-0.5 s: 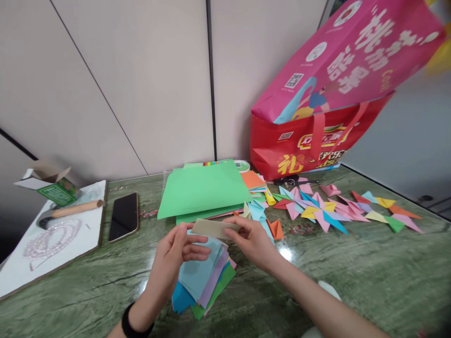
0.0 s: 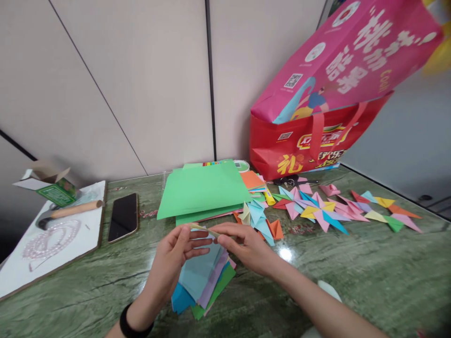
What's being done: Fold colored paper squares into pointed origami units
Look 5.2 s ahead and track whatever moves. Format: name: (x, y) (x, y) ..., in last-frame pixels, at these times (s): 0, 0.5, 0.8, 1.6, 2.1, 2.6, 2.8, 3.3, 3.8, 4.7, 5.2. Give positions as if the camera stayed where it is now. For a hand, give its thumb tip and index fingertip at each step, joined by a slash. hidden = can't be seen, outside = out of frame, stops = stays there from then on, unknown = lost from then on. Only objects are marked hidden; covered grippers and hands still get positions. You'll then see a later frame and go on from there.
pale yellow paper square: (206, 232) (208, 233) (209, 234) (212, 247) (195, 229) (201, 234) (200, 228) (210, 232) (215, 231) (202, 234) (202, 234)
left hand: (190, 224)/(201, 227) (206, 234)/(201, 221) (206, 235)/(200, 220) (205, 239)/(204, 237) (196, 231)/(197, 227) (201, 233)/(204, 222) (201, 232)/(204, 218) (208, 242)/(212, 225) (210, 244)/(210, 228) (195, 231)/(191, 229) (194, 230)/(190, 229)
right hand: (217, 238)/(205, 231) (213, 251)/(206, 227) (211, 257)/(205, 226) (223, 257)/(211, 224) (225, 239)/(216, 216) (204, 268)/(204, 265) (210, 253)/(211, 257) (215, 239)/(217, 243) (217, 240)/(232, 206) (277, 204)/(263, 202) (277, 196)/(261, 185)

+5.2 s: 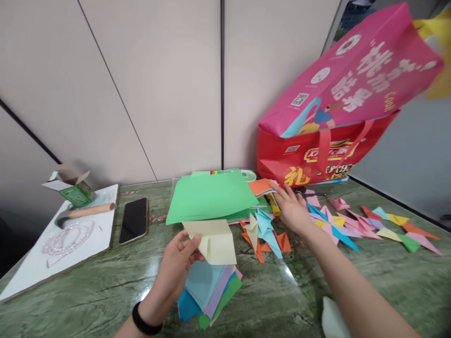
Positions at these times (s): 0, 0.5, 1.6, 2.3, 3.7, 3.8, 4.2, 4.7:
pale yellow paper square: (211, 240) (201, 225) (189, 219) (202, 233) (217, 243) stops
small orange-topped stack of paper squares: (262, 188) (263, 179) (247, 191) stops
pack of large green paper: (213, 195) (213, 195) (212, 185) (213, 189) stops
left hand: (204, 236)/(200, 235) (197, 231)/(196, 227) (182, 228)/(183, 225) (196, 235)/(192, 229) (213, 250)/(209, 238) (211, 249)/(208, 239) (211, 247)/(208, 240) (207, 244)/(205, 240)
right hand: (285, 207)/(269, 195) (280, 195)/(272, 178) (241, 214)/(222, 203) (211, 273)/(200, 258) (218, 249)/(219, 248) (219, 247)/(217, 248) (213, 255)/(216, 245) (210, 256)/(216, 259)

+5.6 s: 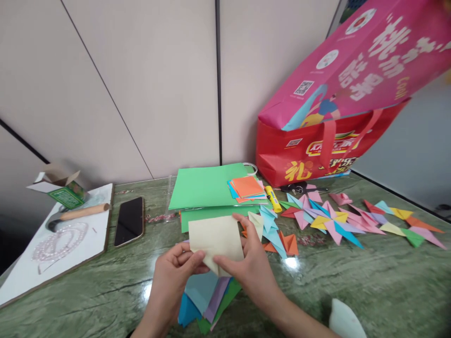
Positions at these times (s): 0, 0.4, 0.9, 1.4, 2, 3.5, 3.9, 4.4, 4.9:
left hand: (209, 251)/(205, 249) (211, 253)/(208, 250) (210, 253)/(208, 248) (210, 254)/(207, 249) (206, 253)/(208, 252) (213, 258)/(214, 262) (213, 256)/(215, 267) (220, 266)/(222, 263) (219, 265)/(224, 264)
right hand: (219, 256)/(233, 219) (218, 256)/(223, 231) (217, 256)/(221, 232) (218, 254)/(223, 230) (219, 252)/(223, 230) (219, 254)/(225, 231) (220, 253)/(225, 228) (221, 257)/(223, 230) (222, 259)/(222, 231)

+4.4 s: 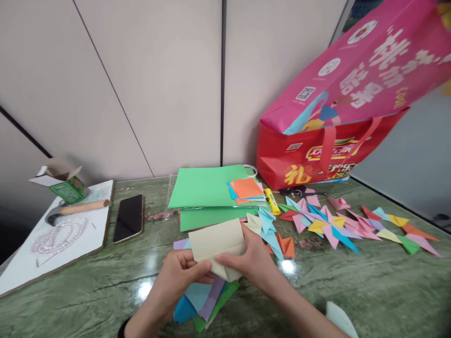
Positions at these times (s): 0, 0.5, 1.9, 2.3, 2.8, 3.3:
pale yellow paper square: (218, 247) (218, 249) (217, 245) (217, 244) (215, 239) (210, 239)
left hand: (217, 264)/(219, 262) (217, 264)/(221, 263) (212, 253)/(197, 282) (213, 252)/(190, 279) (204, 248)/(187, 275) (207, 250)/(209, 246)
right hand: (219, 256)/(222, 230) (220, 258)/(221, 231) (218, 257)/(232, 219) (216, 259)/(223, 234) (220, 253)/(229, 226) (226, 236)/(235, 226)

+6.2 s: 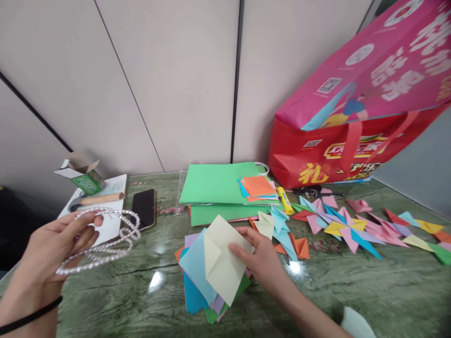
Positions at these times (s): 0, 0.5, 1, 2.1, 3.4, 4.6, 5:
pale yellow paper square: (226, 258) (226, 259) (226, 259) (234, 231) (228, 256) (231, 256) (232, 256)
pearl bead necklace: hidden (119, 249) (24, 251) (88, 235) stops
right hand: (232, 243)/(229, 236) (232, 244)/(229, 237) (231, 245)/(228, 236) (242, 225)/(241, 224) (237, 235)/(227, 225) (236, 235)/(237, 234) (236, 236)/(238, 234)

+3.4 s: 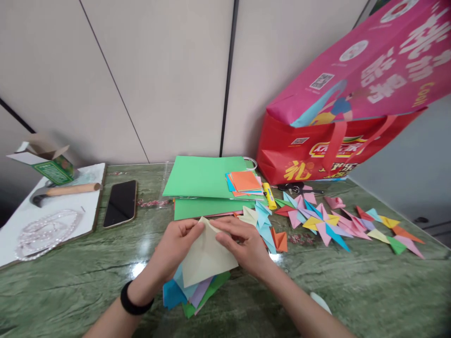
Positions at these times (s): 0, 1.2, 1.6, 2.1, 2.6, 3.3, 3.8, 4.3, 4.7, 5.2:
pale yellow paper square: (207, 253) (211, 253) (212, 253) (215, 260) stops
left hand: (208, 223)/(210, 237) (215, 232)/(213, 244) (218, 237)/(215, 251) (219, 246)/(212, 258) (223, 244)/(217, 255) (221, 237)/(218, 254) (225, 242)/(218, 257) (224, 242)/(217, 258) (222, 237)/(218, 256) (223, 241)/(216, 257)
right hand: (218, 233)/(209, 222) (218, 232)/(219, 230) (218, 233)/(220, 231) (219, 232)/(218, 228) (219, 233)/(217, 231) (219, 233)/(215, 230) stops

